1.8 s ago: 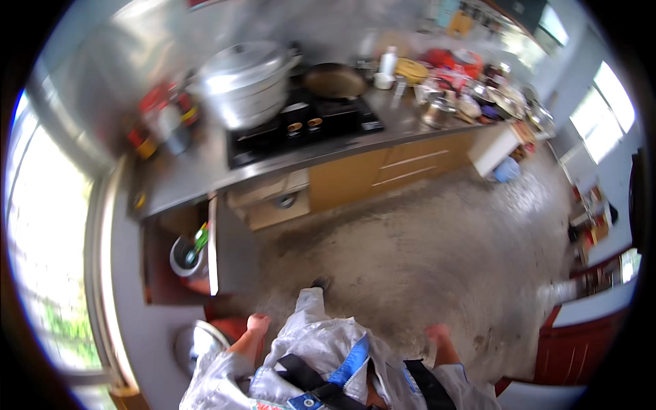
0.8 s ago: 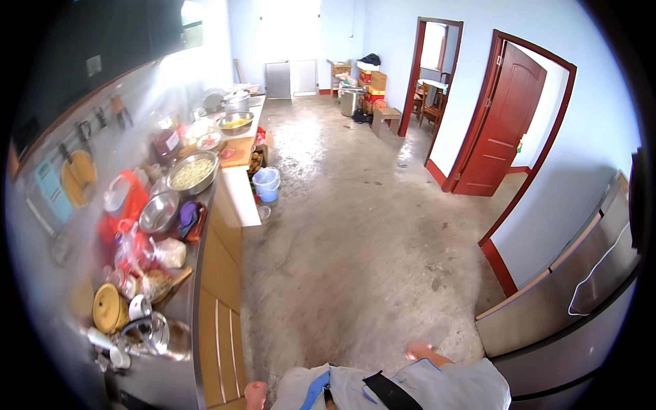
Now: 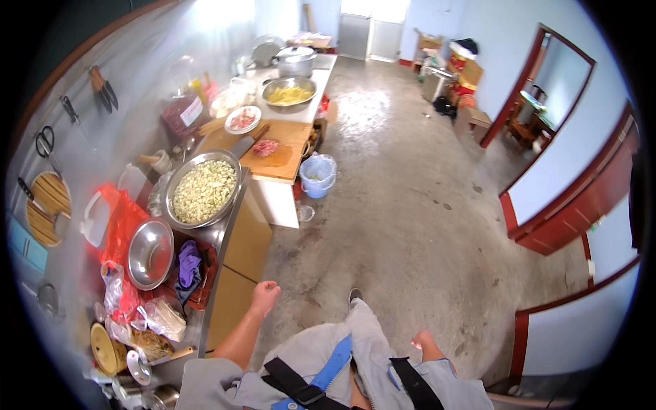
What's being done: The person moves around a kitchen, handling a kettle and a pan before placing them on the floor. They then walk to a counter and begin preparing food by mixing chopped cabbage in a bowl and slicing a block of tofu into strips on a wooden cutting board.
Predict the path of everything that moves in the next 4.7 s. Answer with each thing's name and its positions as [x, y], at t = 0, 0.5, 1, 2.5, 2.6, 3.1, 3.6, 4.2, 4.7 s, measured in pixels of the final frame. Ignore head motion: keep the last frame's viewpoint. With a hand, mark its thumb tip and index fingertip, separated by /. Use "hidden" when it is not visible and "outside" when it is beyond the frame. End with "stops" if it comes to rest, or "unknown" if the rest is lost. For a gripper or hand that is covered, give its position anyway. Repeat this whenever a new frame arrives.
left hand: [277, 291]/[275, 288] [283, 331]/[283, 334] [275, 268]/[275, 271] [219, 211]/[189, 213] [216, 209]/[189, 213] [205, 207]/[189, 212] [204, 200]/[190, 202] [205, 194]/[193, 192] [207, 210]/[183, 223]
right hand: [413, 344]/[414, 342] [382, 210]/[383, 208] [294, 148]/[291, 146] [219, 193]/[203, 189] [217, 191]/[201, 186] [211, 183]/[200, 179] [207, 173]/[199, 170] [205, 177]/[203, 172] [219, 175]/[208, 168]

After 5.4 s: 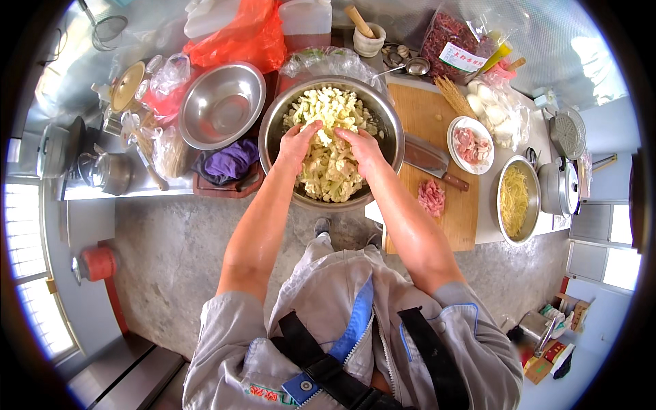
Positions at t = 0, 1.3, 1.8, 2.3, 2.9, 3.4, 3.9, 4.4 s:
left hand: [319, 123]/[311, 127] [305, 142]/[301, 122] [299, 146]/[295, 129] [295, 215]/[290, 189] [250, 308]/[238, 294] [203, 295]/[197, 284] [159, 157]/[161, 150] [170, 140]/[168, 135]
right hand: [338, 130]/[340, 130] [334, 143]/[337, 125] [331, 153]/[331, 137] [343, 193]/[330, 176] [320, 274]/[322, 264] [260, 268]/[263, 255] [164, 158]/[167, 153] [171, 142]/[175, 139]

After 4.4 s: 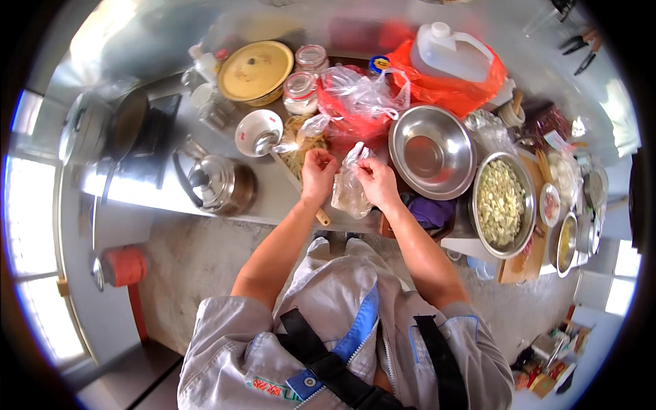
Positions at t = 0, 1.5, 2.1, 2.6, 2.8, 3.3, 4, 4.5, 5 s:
clear plastic bag: [351, 188] [352, 186] [357, 188] [359, 192] [357, 192] [338, 177] [334, 169] [352, 182] [352, 183]
folded beige tofu sheets: [352, 196] [348, 196] [351, 197] [355, 199] [353, 198] [336, 182] [329, 178] [352, 190] [350, 191]
left hand: [338, 164]/[334, 155] [342, 168]/[343, 165] [341, 163]/[339, 164] [339, 173]/[340, 167] [332, 175]/[336, 164] [333, 156]/[338, 152] [314, 147]/[312, 135] [328, 147]/[329, 142] [328, 156]/[332, 149]
right hand: [355, 170]/[357, 166] [349, 177]/[354, 175] [355, 173]/[355, 173] [369, 166]/[367, 168] [370, 156]/[369, 159] [349, 164]/[351, 159] [346, 173]/[348, 169] [382, 189]/[381, 184] [373, 192]/[375, 187]

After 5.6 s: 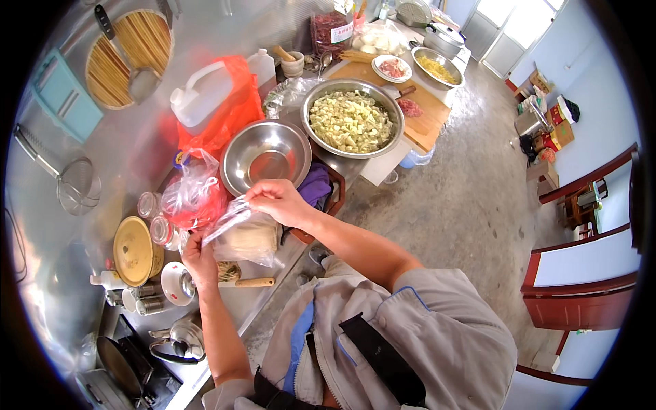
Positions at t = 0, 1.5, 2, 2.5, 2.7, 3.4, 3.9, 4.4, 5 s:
clear plastic bag: [247, 236] [261, 249] [257, 233] [255, 241] [261, 243] [266, 245] [270, 240] stops
folded beige tofu sheets: [250, 242] [253, 239] [251, 232] [258, 239] [263, 242] [266, 221] [346, 186] [436, 167] [433, 105]
left hand: [208, 237]/[212, 237] [236, 247]/[223, 241] [249, 254]/[219, 259] [238, 259]/[234, 252] [240, 263]/[236, 251] [236, 244]/[236, 244] [231, 243]/[218, 234] [414, 159]/[430, 160] [425, 110]/[431, 107]
right hand: [248, 205]/[244, 201] [283, 258]/[273, 242] [244, 236]/[246, 230] [250, 232]/[242, 227] [258, 235]/[254, 229] [278, 214]/[264, 195] [371, 176]/[351, 170] [448, 182]/[444, 162] [455, 128]/[451, 107]

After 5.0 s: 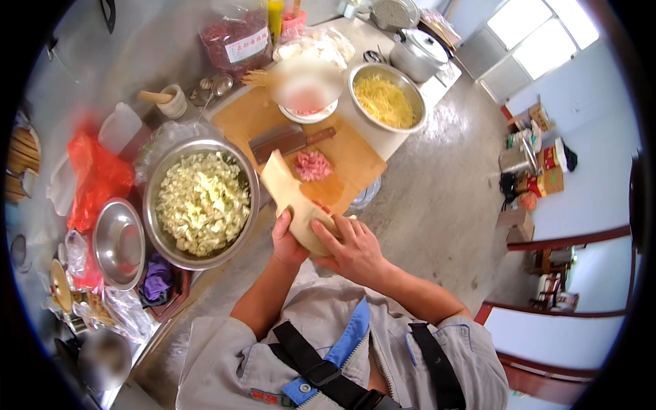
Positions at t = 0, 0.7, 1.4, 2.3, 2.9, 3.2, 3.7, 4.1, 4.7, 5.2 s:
folded beige tofu sheets: [300, 206] [312, 227] [330, 235] [308, 208] [342, 180] [353, 181] [324, 177] [328, 172] [331, 164] [345, 163]
cleaver with wooden handle: [285, 141] [283, 145] [293, 149] [328, 146] [357, 134] stops
left hand: [282, 214]/[308, 199] [301, 234]/[287, 214] [323, 238]/[309, 224] [325, 204]/[303, 188] [355, 182]/[345, 171] [364, 182]/[352, 171] [317, 186]/[312, 190] [286, 182]/[287, 191] [276, 160]/[285, 167] [337, 182]/[335, 164]
right hand: [327, 251]/[321, 222] [315, 148]/[306, 138] [317, 140]/[319, 136] [353, 155]/[358, 155] [376, 162]/[370, 149] [352, 153]/[342, 157] [336, 143]/[333, 141] [340, 172]/[342, 165] [320, 187]/[317, 181] [346, 151]/[338, 151]

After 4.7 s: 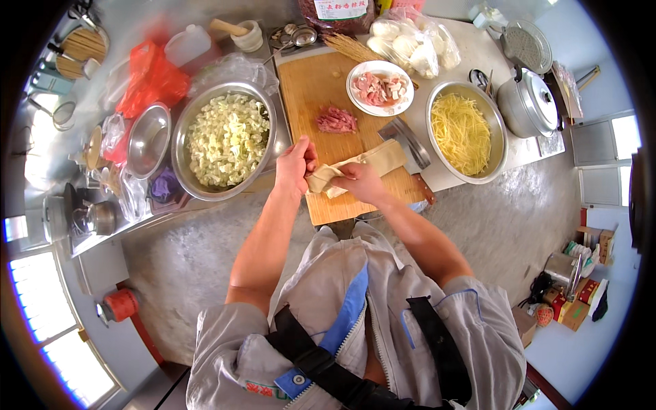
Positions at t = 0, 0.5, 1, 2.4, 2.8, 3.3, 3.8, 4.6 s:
folded beige tofu sheets: [359, 167] [362, 176] [359, 172] [362, 174] [363, 174] [358, 177] [375, 165] [347, 172]
cleaver with wooden handle: [410, 150] [410, 150] [410, 150] [421, 184] [363, 173] [373, 176] [425, 186] [388, 172]
left hand: [305, 136]/[310, 147] [346, 189]/[356, 170] [330, 168]/[321, 161] [339, 183]/[335, 180] [338, 184]/[335, 183] [335, 190]/[330, 187] [369, 167]/[356, 152] [340, 176]/[332, 173]
right hand: [336, 182]/[339, 175] [362, 166]/[359, 161] [391, 154]/[393, 143] [418, 219]/[424, 214] [380, 205]/[388, 208] [385, 213]/[392, 217] [420, 218]/[424, 225] [398, 201]/[404, 202]

